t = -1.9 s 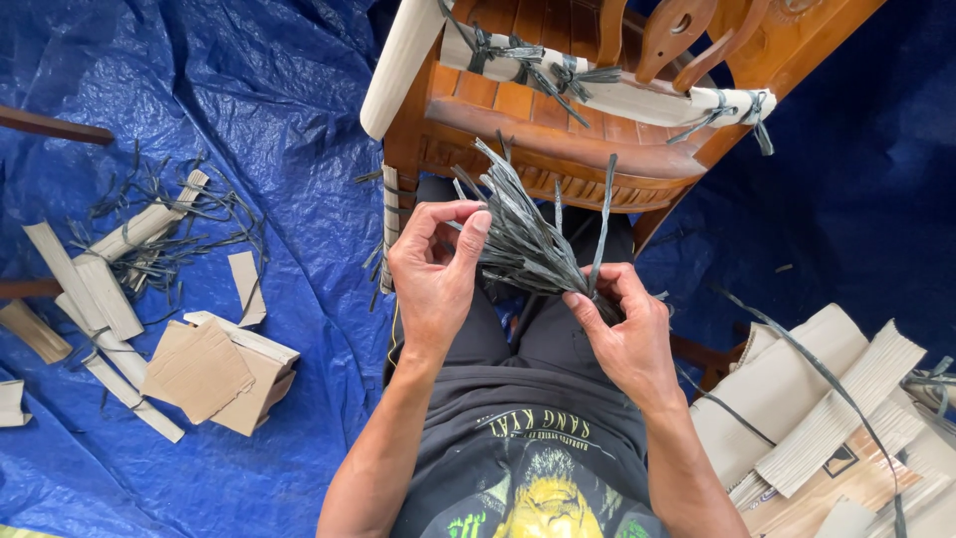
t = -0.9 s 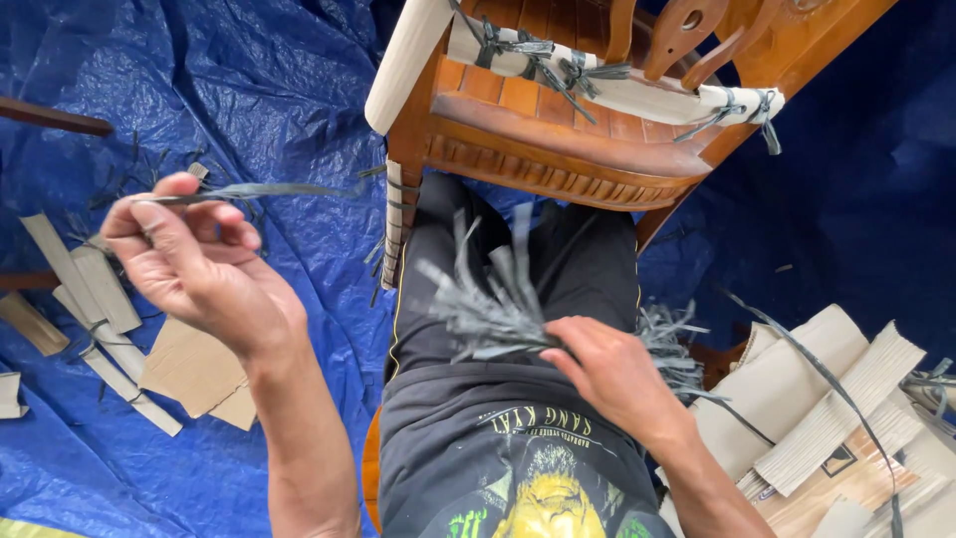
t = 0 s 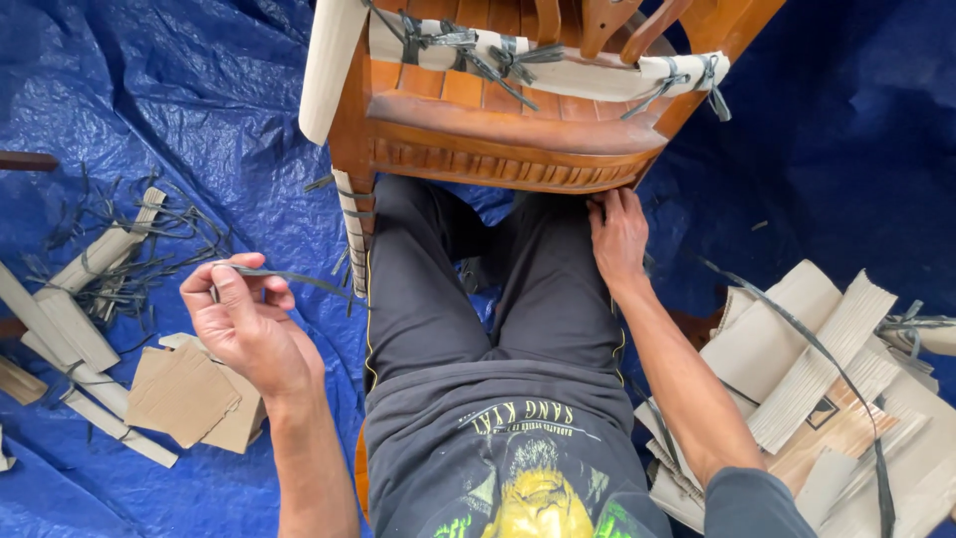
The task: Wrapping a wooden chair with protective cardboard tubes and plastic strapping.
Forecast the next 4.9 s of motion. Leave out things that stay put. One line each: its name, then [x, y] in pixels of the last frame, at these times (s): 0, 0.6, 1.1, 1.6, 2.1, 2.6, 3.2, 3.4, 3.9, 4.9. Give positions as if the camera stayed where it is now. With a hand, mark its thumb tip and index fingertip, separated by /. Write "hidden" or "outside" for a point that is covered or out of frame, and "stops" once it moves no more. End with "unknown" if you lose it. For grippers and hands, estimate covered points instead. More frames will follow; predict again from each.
bundle of grey plastic straps: [568, 292] [600, 252] stops
single grey plastic strap: [281, 276] [476, 268] [513, 195] [443, 78] [404, 48] [367, 48] [375, 82] [379, 92] [385, 90] [398, 97]
left hand: [215, 269]/[223, 268] [437, 244]/[439, 244] [334, 46]/[311, 10] [404, 48]/[380, 39] [357, 41]/[384, 63] [344, 29]/[365, 33] [347, 85]/[354, 83] [361, 90]/[362, 87] [389, 110]/[387, 101] [395, 97]/[392, 82]
right hand: [596, 204]/[602, 197] [504, 270]/[495, 248] [509, 189]/[484, 205] [454, 90]/[459, 91] [428, 74]/[425, 93] [419, 77]/[415, 92] [426, 108]/[430, 101] [414, 107]/[409, 89] [417, 94]/[402, 79] [408, 107]/[395, 91]

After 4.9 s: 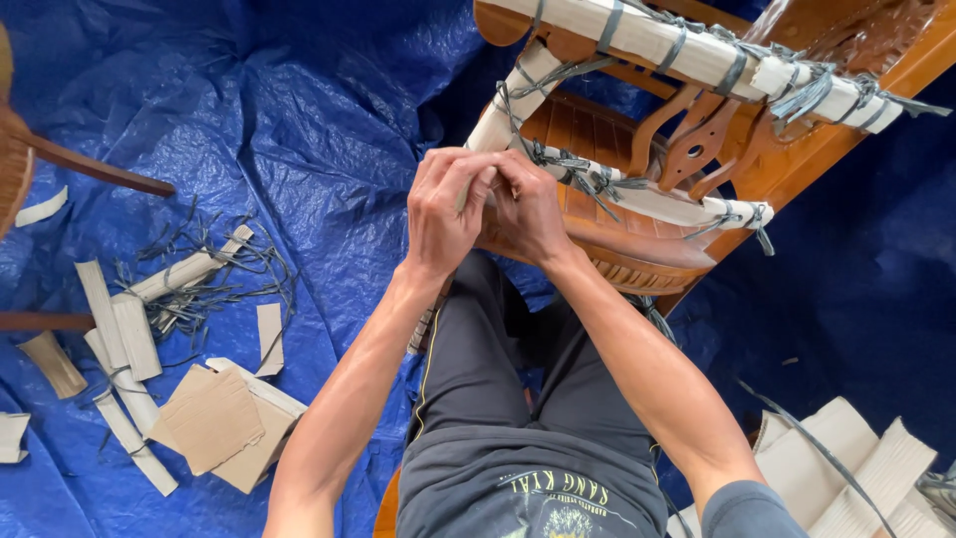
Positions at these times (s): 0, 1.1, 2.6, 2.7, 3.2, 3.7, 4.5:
single grey plastic strap: [487, 167] [479, 153] [467, 151] [467, 149] [456, 148] [456, 149] [455, 164]
left hand: [489, 168]/[491, 156] [457, 133]/[458, 143] [465, 154]/[463, 149] [461, 147]/[456, 144] [448, 132]/[441, 138] [458, 134]/[434, 150] [441, 144]/[447, 139]
right hand: [488, 176]/[481, 162] [495, 166]/[502, 166] [474, 159]/[472, 146] [473, 157]/[474, 148] [473, 147]/[473, 145] [465, 154]/[467, 144] [466, 145]/[475, 149]

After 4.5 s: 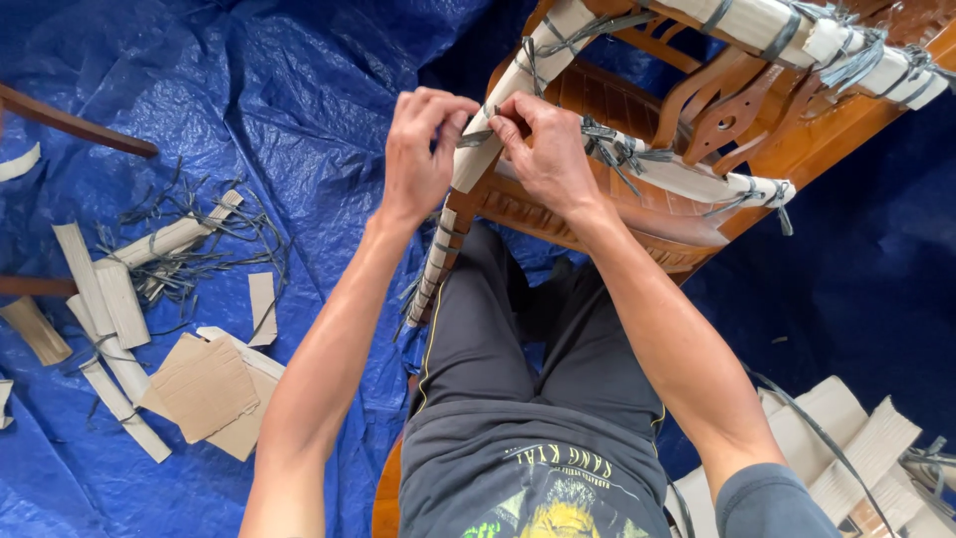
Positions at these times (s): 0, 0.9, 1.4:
single grey plastic strap: [476, 136] [499, 123] [500, 121]
left hand: [464, 113]/[471, 108] [494, 119]/[487, 115] [492, 119]/[500, 110]
right hand: [490, 116]/[498, 121] [505, 127]/[505, 114] [511, 131]/[511, 122]

